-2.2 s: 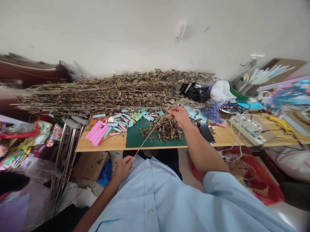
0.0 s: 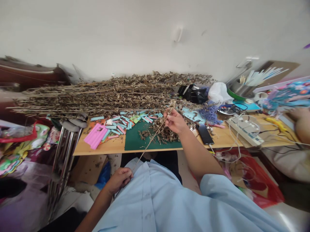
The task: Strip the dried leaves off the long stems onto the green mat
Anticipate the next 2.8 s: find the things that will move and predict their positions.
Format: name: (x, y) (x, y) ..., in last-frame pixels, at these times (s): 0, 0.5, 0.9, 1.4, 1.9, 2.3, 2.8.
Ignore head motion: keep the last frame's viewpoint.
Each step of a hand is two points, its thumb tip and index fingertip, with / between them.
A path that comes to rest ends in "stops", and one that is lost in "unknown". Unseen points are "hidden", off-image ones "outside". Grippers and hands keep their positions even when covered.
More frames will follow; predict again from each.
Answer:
long dried plant stem: (151, 141) (150, 141) (148, 141) (143, 139) (147, 139) (144, 139) (148, 140)
left hand: (132, 171)/(132, 178) (132, 171)/(132, 178) (132, 168)/(132, 175) (129, 166)/(129, 172) stops
right hand: (167, 117)/(167, 111) (167, 116)/(168, 114) (165, 115)/(166, 113) (171, 110)/(172, 110) (167, 113)/(164, 116) (170, 112)/(170, 114) (164, 113)/(166, 112)

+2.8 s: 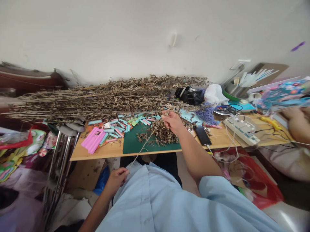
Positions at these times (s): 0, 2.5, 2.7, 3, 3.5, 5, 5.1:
right hand: (162, 116)/(163, 114) (162, 143)/(158, 140) (166, 141)/(163, 137) (162, 142)/(161, 137) stops

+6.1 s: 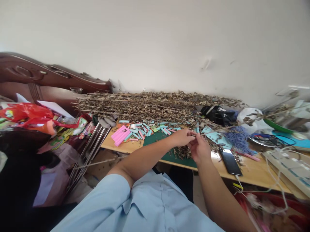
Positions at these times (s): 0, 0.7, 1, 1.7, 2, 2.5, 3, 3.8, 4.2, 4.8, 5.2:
long dried leafy stem: (195, 135) (211, 131) (228, 124) (217, 92) (222, 95) (229, 78) (239, 45) (222, 70) (217, 77) (216, 82) (218, 92)
left hand: (196, 138)/(193, 139) (181, 132)/(178, 136) (158, 145)/(157, 148) (165, 139)/(164, 142) (173, 143)/(171, 144) (188, 124)/(186, 129) (207, 95)/(205, 99) (184, 119)/(182, 123) (179, 124)/(177, 129) (172, 130)/(171, 132) (168, 138)/(167, 140)
right hand: (198, 133)/(193, 133) (212, 125)/(206, 129) (247, 113)/(233, 115) (254, 81)/(233, 87) (223, 93)/(214, 97) (241, 63)/(226, 74) outside/(247, 13) (206, 86)/(200, 92) (198, 99)/(193, 103) (187, 123)/(186, 124) (196, 114)/(191, 114)

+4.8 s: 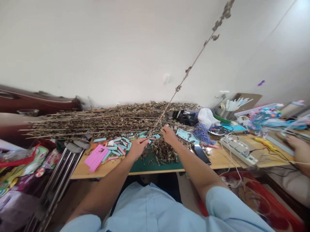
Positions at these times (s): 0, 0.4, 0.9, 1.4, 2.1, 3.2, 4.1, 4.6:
long dried leafy stem: (174, 95) (177, 102) (181, 106) (180, 111) (181, 112) (183, 115) (182, 118) (185, 119)
left hand: (149, 140)/(150, 142) (147, 149)/(148, 151) (145, 154)/(146, 156) (143, 155)/(144, 155) (151, 154)/(150, 158) (151, 151)/(151, 151) (151, 148)/(152, 149) (144, 161)/(144, 160)
right hand: (162, 130)/(161, 131) (166, 122)/(163, 122) (166, 126)/(165, 127) (166, 135)/(165, 132) (163, 138)/(161, 135) (158, 140)/(157, 138) (164, 136)/(162, 134) (176, 125)/(175, 124)

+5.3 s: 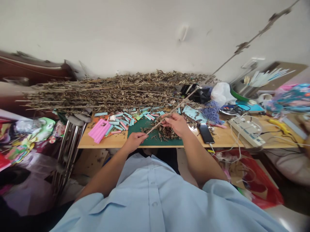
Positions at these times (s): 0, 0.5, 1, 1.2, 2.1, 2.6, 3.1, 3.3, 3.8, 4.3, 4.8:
long dried leafy stem: (198, 88) (196, 88) (195, 87) (195, 87) (194, 89) (199, 88) (188, 99) (177, 99) (165, 100) (169, 106) (168, 106)
left hand: (148, 136)/(148, 137) (148, 136)/(149, 138) (145, 137)/(147, 138) (145, 137)/(147, 138) (144, 137)/(146, 139) (140, 145)/(141, 147) (127, 156)/(130, 151) (144, 139)/(145, 132) (149, 127)/(150, 129) (144, 142)/(145, 145) (143, 143)/(144, 146)
right hand: (165, 119)/(164, 117) (165, 117)/(167, 118) (170, 113)/(171, 113) (172, 113)/(172, 110) (171, 115)/(169, 113) (193, 106)/(188, 98) (155, 136)/(153, 136) (145, 141)/(144, 142) (164, 121)/(162, 120) (176, 108)/(173, 108) (179, 107)/(178, 107)

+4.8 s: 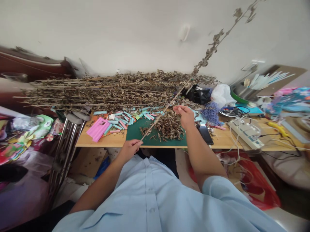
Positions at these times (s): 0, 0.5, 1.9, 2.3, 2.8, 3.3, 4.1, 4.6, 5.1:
left hand: (142, 142)/(143, 145) (143, 142)/(143, 146) (141, 142)/(140, 148) (141, 142)/(142, 145) (149, 136)/(150, 140) (152, 132)/(152, 134) (148, 137)/(148, 140) unknown
right hand: (179, 108)/(178, 107) (190, 103)/(178, 105) (179, 102)/(172, 107) (176, 106)/(176, 107) (154, 126)/(153, 123) (160, 125)/(161, 124) (175, 138)/(174, 136) (177, 179)/(175, 175) (165, 148)/(167, 147)

